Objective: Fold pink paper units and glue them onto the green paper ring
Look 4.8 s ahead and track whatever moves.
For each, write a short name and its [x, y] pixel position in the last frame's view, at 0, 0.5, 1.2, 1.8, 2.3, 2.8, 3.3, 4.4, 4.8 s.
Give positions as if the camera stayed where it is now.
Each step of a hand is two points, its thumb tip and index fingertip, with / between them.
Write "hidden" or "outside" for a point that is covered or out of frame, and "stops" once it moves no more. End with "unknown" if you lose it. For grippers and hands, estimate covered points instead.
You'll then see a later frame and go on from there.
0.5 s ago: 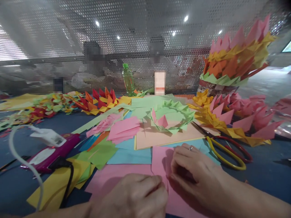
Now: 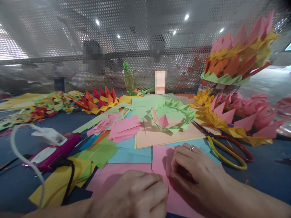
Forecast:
small folded pink paper: [163, 166] [163, 165] [165, 163] [166, 165] [169, 161] [170, 163] [170, 162] [171, 160] [167, 153]
right hand: [174, 168]/[180, 177] [175, 169]/[178, 176] [176, 171]/[177, 176] [184, 170]/[173, 171] [180, 150]/[171, 147] [177, 148]/[170, 137] [188, 157]/[174, 156] [183, 159]/[177, 168] [178, 165]/[176, 173]

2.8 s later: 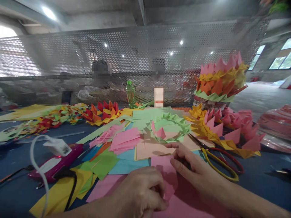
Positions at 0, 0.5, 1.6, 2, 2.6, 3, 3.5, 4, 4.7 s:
small folded pink paper: [167, 173] [167, 172] [168, 171] [165, 164] [165, 165] [167, 165] [168, 167] [168, 166] [166, 167]
left hand: [159, 196]/[168, 212] [155, 192]/[168, 208] [161, 181]/[168, 177] [155, 174]/[161, 181] [161, 178]/[165, 186] [164, 174]/[164, 179] [159, 174]/[161, 175] [158, 175]/[161, 177] [160, 170]/[160, 171]
right hand: [173, 159]/[167, 148] [184, 168]/[171, 166] [179, 170]/[174, 178] [174, 175]/[173, 184] [178, 187]/[180, 196] [183, 185]/[182, 199] [192, 196]/[187, 204] [187, 191]/[183, 203] [186, 193]/[176, 200]

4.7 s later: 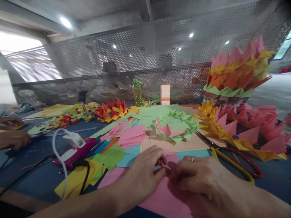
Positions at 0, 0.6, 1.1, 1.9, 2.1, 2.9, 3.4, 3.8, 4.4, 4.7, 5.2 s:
left hand: [164, 166]/[164, 167] [164, 184]/[170, 185] [159, 184]/[155, 191] [161, 182]/[165, 178] [169, 194]/[175, 185] [166, 190]/[173, 185] [164, 194]/[171, 189] [166, 194]/[172, 190] [165, 199]/[173, 194] [166, 203]/[176, 183] [170, 202]/[179, 190]
right hand: [191, 191]/[180, 197] [187, 187]/[184, 197] [186, 189]/[183, 196] [189, 187]/[186, 199] [190, 186]/[183, 196] [185, 170]/[183, 179] [175, 174]/[181, 176] [173, 174]/[181, 175] [174, 174]/[182, 175] [175, 172]/[182, 175] [181, 174]/[182, 176]

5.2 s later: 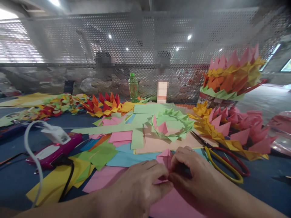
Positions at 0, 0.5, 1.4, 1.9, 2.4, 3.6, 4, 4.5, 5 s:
small folded pink paper: [165, 163] [166, 165] [167, 166] [170, 167] [168, 179] [168, 169] [167, 174] [165, 172] [164, 170]
left hand: [165, 203]/[174, 190] [165, 203]/[172, 192] [161, 200]/[173, 195] [152, 184]/[171, 193] [151, 167]/[175, 159] [160, 175]/[160, 181] [165, 185]/[161, 192] [160, 187]/[162, 196] [159, 191]/[161, 200]
right hand: [175, 174]/[177, 176] [180, 170]/[176, 170] [178, 174]/[177, 169] [174, 153]/[172, 153] [176, 166]/[171, 163] [179, 178]/[179, 183] [172, 185]/[173, 190] [168, 178]/[177, 190] [167, 172]/[178, 187]

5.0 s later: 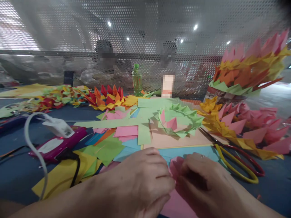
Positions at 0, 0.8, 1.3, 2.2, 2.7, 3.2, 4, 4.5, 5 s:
small folded pink paper: [176, 168] [176, 169] [174, 170] [178, 171] [176, 170] [178, 169] [181, 185] [181, 189] [185, 183]
left hand: [174, 191]/[177, 201] [168, 193]/[168, 203] [174, 195]/[175, 198] [167, 188]/[171, 194] [166, 185]/[171, 194] [166, 185]/[169, 196] [161, 175]/[186, 188] [173, 187]/[177, 181] [179, 210]/[188, 206]
right hand: [178, 170]/[190, 186] [180, 169]/[188, 178] [187, 175]/[183, 175] unknown

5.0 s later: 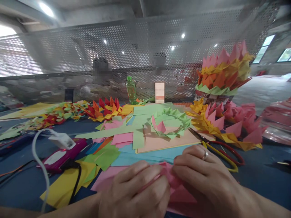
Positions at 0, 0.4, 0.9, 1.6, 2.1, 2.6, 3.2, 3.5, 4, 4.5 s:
left hand: [160, 196]/[171, 194] [164, 189]/[166, 190] [172, 190]/[175, 188] [167, 183]/[175, 179] [172, 184]/[174, 188] [166, 180]/[173, 181] [164, 178]/[172, 180] [164, 177]/[170, 181] [167, 174]/[178, 181] [167, 176]/[176, 181]
right hand: [178, 178]/[176, 182] [179, 180]/[176, 184] [179, 182]/[183, 194] [185, 184]/[183, 179] [185, 180]/[180, 184] [181, 177]/[182, 183] [181, 177]/[180, 182] [184, 176]/[179, 180] [188, 173]/[183, 180] [187, 176]/[181, 180]

